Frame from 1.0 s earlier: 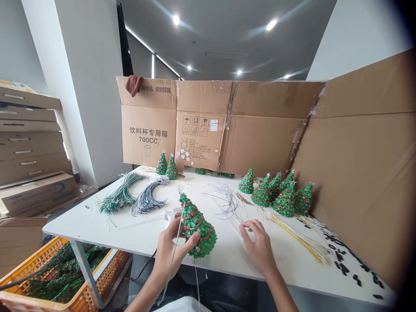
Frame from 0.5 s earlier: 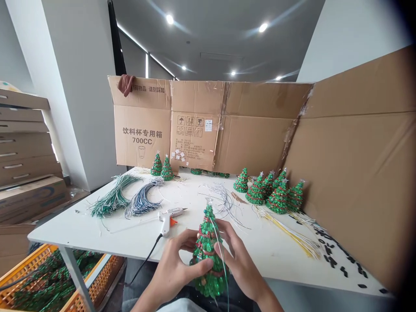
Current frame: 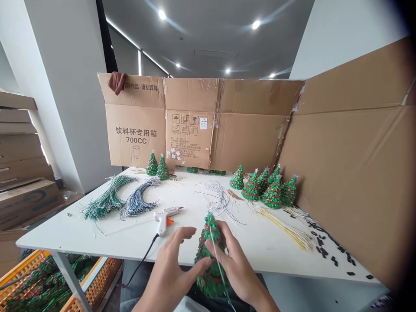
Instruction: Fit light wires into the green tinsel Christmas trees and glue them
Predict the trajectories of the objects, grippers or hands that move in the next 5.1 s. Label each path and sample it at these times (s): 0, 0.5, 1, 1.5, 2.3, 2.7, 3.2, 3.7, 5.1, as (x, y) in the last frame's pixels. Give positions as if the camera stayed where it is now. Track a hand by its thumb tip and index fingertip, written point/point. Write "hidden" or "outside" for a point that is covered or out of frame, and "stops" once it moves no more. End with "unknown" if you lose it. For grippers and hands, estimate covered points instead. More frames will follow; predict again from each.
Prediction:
green and white light wire: (219, 264) (196, 278) (167, 274) (161, 272) (158, 277) (164, 279) (169, 274) (168, 274) (173, 274)
left hand: (205, 256)/(198, 234) (194, 250)/(207, 250) (190, 242)/(191, 241) (189, 239)/(186, 241) (190, 238)/(183, 245) (195, 244)/(188, 242) (191, 246)/(189, 248) (190, 247)/(192, 250) (198, 243)/(187, 229)
right hand: (209, 236)/(206, 225) (205, 244)/(206, 225) (202, 248)/(203, 228) (200, 250)/(201, 229) (198, 252)/(200, 232) (196, 254)/(199, 234) (196, 260)/(200, 237) stops

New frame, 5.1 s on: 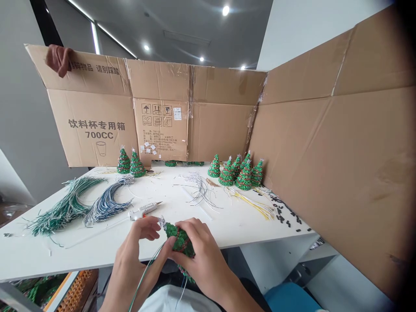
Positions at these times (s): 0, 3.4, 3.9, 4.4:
green tinsel Christmas tree: (183, 248) (126, 250) (149, 231) (158, 223)
green and white light wire: (144, 272) outside (119, 269) (131, 256)
left hand: (171, 235)/(160, 224) (134, 222)/(132, 220) (158, 205)/(156, 204) (166, 199)/(163, 198)

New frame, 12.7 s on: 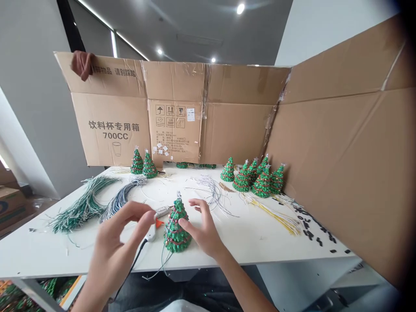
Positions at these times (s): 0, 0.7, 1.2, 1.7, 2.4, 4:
green tinsel Christmas tree: (177, 227) (188, 242) (196, 260) (207, 267) (208, 272) (208, 250)
green and white light wire: (162, 258) (146, 297) (171, 241) hidden hidden (174, 256)
left hand: (157, 213)/(156, 217) (175, 226)/(175, 229) (177, 233)/(178, 242) (178, 250)/(183, 257) (180, 255)/(182, 266) (182, 247)/(184, 249)
right hand: (182, 219)/(188, 204) (178, 230)/(183, 220) (183, 247)/(186, 231) (189, 262)/(189, 239) (189, 268)/(189, 243) (195, 260)/(198, 249)

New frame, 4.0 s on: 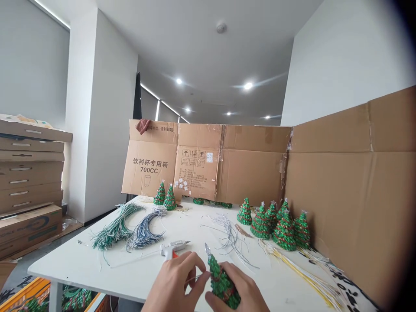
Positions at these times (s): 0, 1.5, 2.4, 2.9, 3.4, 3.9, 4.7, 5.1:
green tinsel Christmas tree: (224, 288) outside stops
left hand: (201, 273)/(203, 275) (203, 274)/(205, 281) (203, 276)/(204, 286) (207, 277)/(206, 282) (208, 275)/(207, 279) stops
right hand: (212, 291)/(215, 281) (208, 295)/(217, 291) (207, 297)/(216, 292) (208, 291)/(221, 291) (209, 290)/(221, 290) (209, 292)/(218, 290) (208, 294)/(219, 292) (209, 294)/(220, 293)

